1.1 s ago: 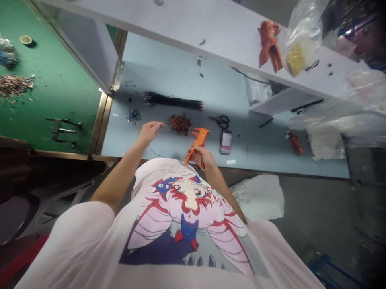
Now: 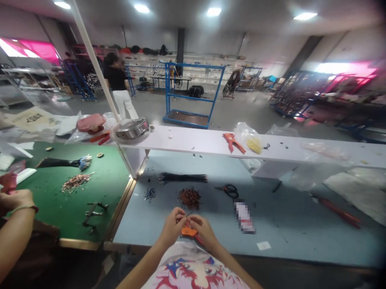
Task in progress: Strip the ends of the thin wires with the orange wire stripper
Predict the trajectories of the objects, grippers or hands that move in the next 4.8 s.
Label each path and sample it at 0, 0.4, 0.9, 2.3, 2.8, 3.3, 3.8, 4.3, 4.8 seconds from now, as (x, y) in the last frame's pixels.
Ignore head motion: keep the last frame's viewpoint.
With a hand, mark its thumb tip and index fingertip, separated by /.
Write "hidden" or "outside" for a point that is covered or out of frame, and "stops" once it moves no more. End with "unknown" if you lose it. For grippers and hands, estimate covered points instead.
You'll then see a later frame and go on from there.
thin black wire: (186, 217) (191, 216) (192, 217) (186, 218) (187, 217) (184, 217) (184, 216) (182, 216) (170, 227)
left hand: (186, 218)/(185, 217) (189, 220)/(190, 221) (191, 219)/(193, 223) (178, 228)/(174, 233) (176, 228)/(175, 231) (176, 225)/(173, 232) (173, 228)/(173, 232) (189, 233)/(191, 216) (186, 222)/(189, 226)
right hand: (189, 220)/(186, 220) (193, 215)/(191, 216) (196, 216)/(194, 217) (201, 211)/(199, 212) (207, 202)/(205, 203) (205, 200)/(205, 201) (205, 198)/(203, 197) (184, 217)/(180, 219) (191, 216)/(188, 219)

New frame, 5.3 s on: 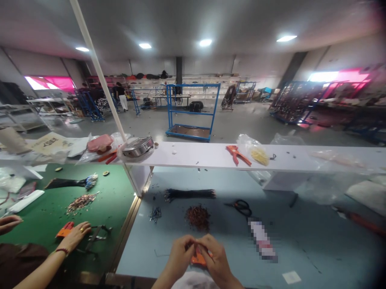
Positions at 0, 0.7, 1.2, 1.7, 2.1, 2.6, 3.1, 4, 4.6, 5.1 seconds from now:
orange wire stripper: (198, 258) (203, 260) (203, 258) (208, 247) (202, 230) (206, 229) (206, 226) (211, 224) (215, 227) (213, 228)
thin black wire: (177, 251) (175, 243) (176, 245) (172, 242) (173, 236) (166, 249) (171, 255) (178, 254) (169, 249) (176, 239)
left hand: (197, 243)/(199, 250) (189, 229)/(191, 233) (190, 232)/(192, 234) (186, 230)/(187, 233) (186, 228)/(186, 230) (188, 235)/(188, 241) (194, 243)/(195, 250) (197, 247)/(199, 248) (189, 235)/(189, 238) (188, 232)/(187, 235)
right hand: (199, 245)/(194, 245) (216, 277)/(208, 251) (216, 271)/(208, 254) (212, 261)/(210, 260) (211, 249)/(202, 240) (201, 243)/(200, 239) (196, 241)/(200, 237) (201, 236)/(204, 234) (209, 237)/(210, 231) (208, 236)/(207, 231)

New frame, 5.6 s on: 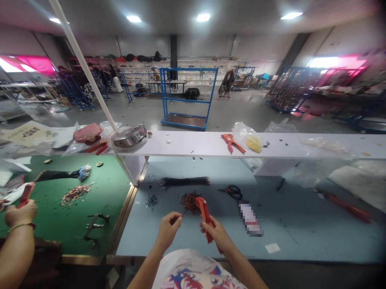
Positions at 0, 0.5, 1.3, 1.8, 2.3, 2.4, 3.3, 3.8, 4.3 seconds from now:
orange wire stripper: (205, 214) (205, 214) (200, 219) (201, 220) (202, 218) (202, 218) (203, 223) stops
thin black wire: (172, 222) (169, 220) (180, 224) (181, 228) (181, 227) (181, 227) (169, 224) stops
left hand: (182, 217)/(183, 219) (179, 213)/(179, 212) (187, 220)/(190, 218) (189, 222)/(194, 222) (189, 222)/(194, 221) (189, 222)/(194, 221) (179, 217)/(181, 217) (180, 221)/(183, 219) (179, 221)/(182, 219)
right hand: (202, 221)/(201, 219) (203, 216)/(200, 214) (202, 224)/(194, 225) (202, 224)/(197, 230) (202, 226)/(199, 231) (201, 225)/(198, 230) (203, 237)/(199, 236) (202, 239)/(201, 243) (202, 240)/(206, 248)

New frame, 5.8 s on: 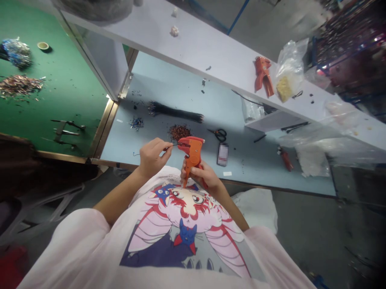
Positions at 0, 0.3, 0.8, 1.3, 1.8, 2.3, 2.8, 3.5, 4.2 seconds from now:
orange wire stripper: (193, 155) (192, 155) (193, 156) (195, 157) (193, 157) (195, 154) (206, 148) (233, 135) (194, 142)
left hand: (171, 148)/(173, 148) (171, 148)/(173, 147) (171, 148)/(173, 147) (169, 147)/(170, 147) (172, 149)/(174, 148) (172, 149)/(174, 148) (170, 149)/(172, 148) (164, 148)/(164, 150) (169, 145)/(170, 145)
right hand: (191, 170)/(185, 167) (189, 169)/(184, 168) (188, 167)/(191, 173) (195, 175)/(186, 167) (191, 173)/(185, 169) (191, 165)/(191, 170) (199, 164)/(194, 155) (212, 140)/(217, 137) (197, 152)/(189, 147)

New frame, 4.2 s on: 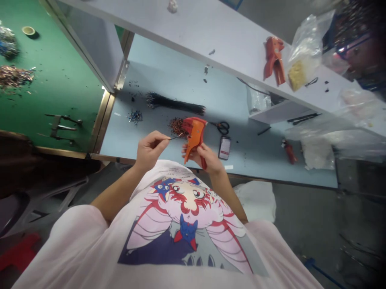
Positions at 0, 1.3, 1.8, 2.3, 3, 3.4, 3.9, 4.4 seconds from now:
orange wire stripper: (195, 137) (193, 147) (192, 139) (196, 143) (203, 153) (202, 154) (199, 152) (198, 152)
thin black wire: (158, 142) (169, 151) (169, 143) (157, 138) (153, 146) (156, 146) stops
left hand: (168, 141)/(169, 141) (181, 149)/(185, 148) (180, 141)/(182, 139) (162, 139)/(163, 139) (169, 144)/(173, 141) (172, 146)/(176, 143) (172, 143)/(174, 141) (170, 141)/(171, 141)
right hand: (197, 148)/(190, 142) (198, 155)/(188, 157) (191, 142)/(187, 147) (195, 145)/(193, 148) (202, 166)/(191, 157) (202, 169)/(190, 161) (197, 165)/(190, 165) (201, 170)/(190, 161)

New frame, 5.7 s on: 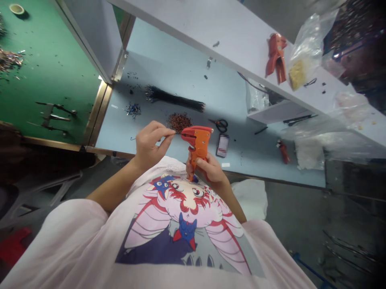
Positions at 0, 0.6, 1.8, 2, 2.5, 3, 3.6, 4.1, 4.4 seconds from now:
orange wire stripper: (200, 145) (200, 145) (232, 119) (219, 120) (204, 143) (203, 145) (202, 144) (206, 140) (220, 130)
thin black wire: (156, 136) (156, 137) (149, 131) (153, 131) (161, 134) (160, 136) (159, 136) (158, 134) (162, 136)
left hand: (173, 136)/(175, 134) (171, 136)/(172, 135) (158, 130)/(158, 130) (166, 129)/(167, 129) (175, 134)/(177, 132) (174, 136)/(176, 133) (174, 135)/(176, 133) (172, 132)/(174, 132) (175, 136)/(176, 134)
right hand: (195, 160)/(191, 161) (202, 167)/(190, 155) (209, 129)/(217, 123) (203, 131)/(210, 123) (198, 162)/(191, 154) (196, 166)/(191, 157) (195, 163)/(193, 162) (202, 164)/(194, 153) (202, 147)/(202, 137)

